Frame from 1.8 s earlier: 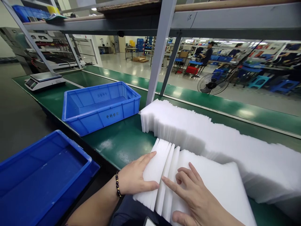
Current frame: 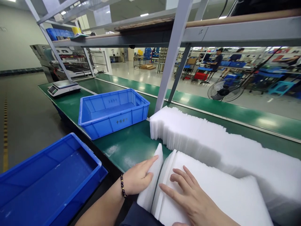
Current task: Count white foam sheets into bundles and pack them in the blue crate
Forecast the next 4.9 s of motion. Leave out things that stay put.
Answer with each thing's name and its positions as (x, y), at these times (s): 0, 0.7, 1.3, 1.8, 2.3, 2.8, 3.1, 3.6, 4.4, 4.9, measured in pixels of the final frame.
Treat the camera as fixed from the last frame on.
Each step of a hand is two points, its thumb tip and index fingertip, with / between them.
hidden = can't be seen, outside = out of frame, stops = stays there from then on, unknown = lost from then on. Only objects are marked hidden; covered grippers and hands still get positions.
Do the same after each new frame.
bundle of white foam sheets: (207, 191) (239, 221) (239, 221) outside hidden outside outside outside outside outside
single white foam sheet: (151, 179) (145, 126) (143, 124) stops
left hand: (152, 173)/(158, 155) (148, 117)/(146, 116) (161, 151)/(161, 143) (181, 183)/(177, 168) (142, 193)/(163, 175) (162, 162)/(167, 167) (154, 163)/(166, 165) (151, 175)/(151, 177) (167, 201)/(157, 166) (165, 198)/(154, 166)
right hand: outside/(161, 185) (177, 222)/(164, 188) outside/(235, 189) outside unknown

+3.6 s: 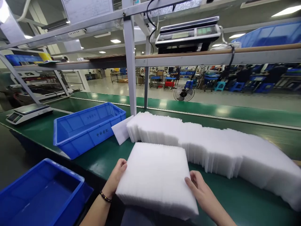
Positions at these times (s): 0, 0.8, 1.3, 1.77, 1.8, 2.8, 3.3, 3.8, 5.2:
bundle of white foam sheets: (156, 178) (168, 174) (171, 174) (166, 174) (165, 175) (161, 174) (160, 175) (162, 174) (153, 169)
left hand: (127, 163)/(128, 167) (139, 178)/(133, 158) (138, 177)/(132, 159) (137, 176)/(131, 159) (137, 176)/(131, 159) (136, 177)/(131, 160) (135, 177)/(130, 160) (135, 178)/(131, 159) (134, 178)/(131, 157)
right hand: (186, 175)/(185, 174) (192, 175)/(188, 165) (196, 176)/(200, 159) (187, 176)/(186, 178) (184, 177)/(186, 181) (175, 177)/(185, 184) (171, 176)/(181, 179) (178, 176)/(173, 161) (176, 179)/(160, 170)

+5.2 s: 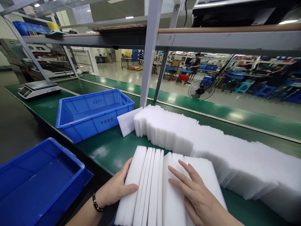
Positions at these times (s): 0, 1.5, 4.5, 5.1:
bundle of white foam sheets: (167, 187) (165, 177) (39, 179) (36, 177)
left hand: (137, 186)/(136, 157) (135, 186)/(134, 155) (31, 151)/(32, 151) (35, 167)/(29, 160)
right hand: (189, 195)/(169, 180) (160, 209)/(150, 171) (48, 183)/(56, 188) (30, 209)/(41, 182)

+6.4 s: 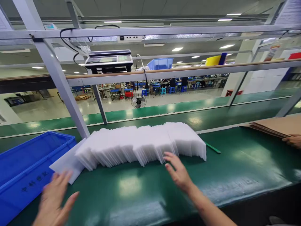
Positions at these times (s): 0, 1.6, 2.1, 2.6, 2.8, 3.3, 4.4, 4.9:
bundle of white foam sheets: (176, 141) (203, 164) (214, 168) (178, 203) (142, 206) (131, 197) (137, 195) (133, 197)
left hand: (81, 185)/(75, 165) (168, 150)/(169, 154) (169, 147)/(174, 152) (118, 212)/(122, 218) (97, 216)/(94, 220) (93, 205)/(93, 192) (101, 209)/(97, 192) (100, 211)/(98, 191)
right hand: (167, 165)/(163, 159) (244, 159)/(226, 159) (244, 155)/(220, 159) unknown

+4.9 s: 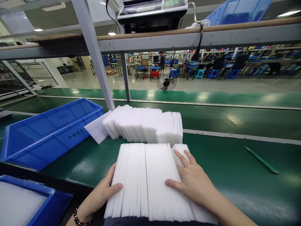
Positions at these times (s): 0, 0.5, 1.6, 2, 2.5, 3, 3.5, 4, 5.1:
bundle of white foam sheets: (153, 182) (154, 183) (154, 180) (157, 180) (154, 176) (152, 173) (153, 172) (149, 168) (148, 162)
thin bunch of white foam sheets: hidden hidden hidden hidden (115, 179) (112, 178) (112, 177) (112, 177) (103, 174)
right hand: (167, 181)/(173, 171) (175, 179)/(176, 161) (155, 176)/(167, 174) (159, 175)/(162, 152) (156, 171)/(138, 160) (154, 172)/(137, 164) (155, 173)/(139, 164) (136, 187)/(125, 158) (134, 190)/(121, 163)

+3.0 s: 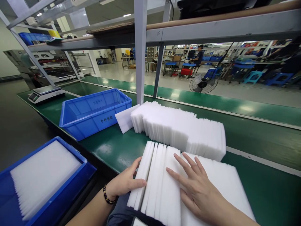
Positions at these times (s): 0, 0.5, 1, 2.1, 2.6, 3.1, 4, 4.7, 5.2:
bundle of white foam sheets: (186, 188) (187, 188) (185, 182) (182, 174) (187, 172) (187, 172) (220, 219) (192, 208) (184, 202)
thin bunch of white foam sheets: (141, 176) (141, 175) (143, 174) (134, 167) (121, 126) (127, 120) stops
left hand: (146, 182)/(146, 157) (145, 181)/(146, 157) (145, 182)/(145, 156) (130, 162)/(132, 156) (115, 122)/(113, 120) (134, 110)/(132, 105) (140, 184)/(156, 159) (150, 159)/(159, 158) (145, 176)/(142, 172)
right hand: (184, 186)/(166, 169) (186, 188)/(168, 171) (165, 196)/(155, 160) (159, 196)/(149, 162) (160, 193)/(150, 163) (159, 195)/(149, 161) outside outside/(242, 200) (239, 218)/(236, 225)

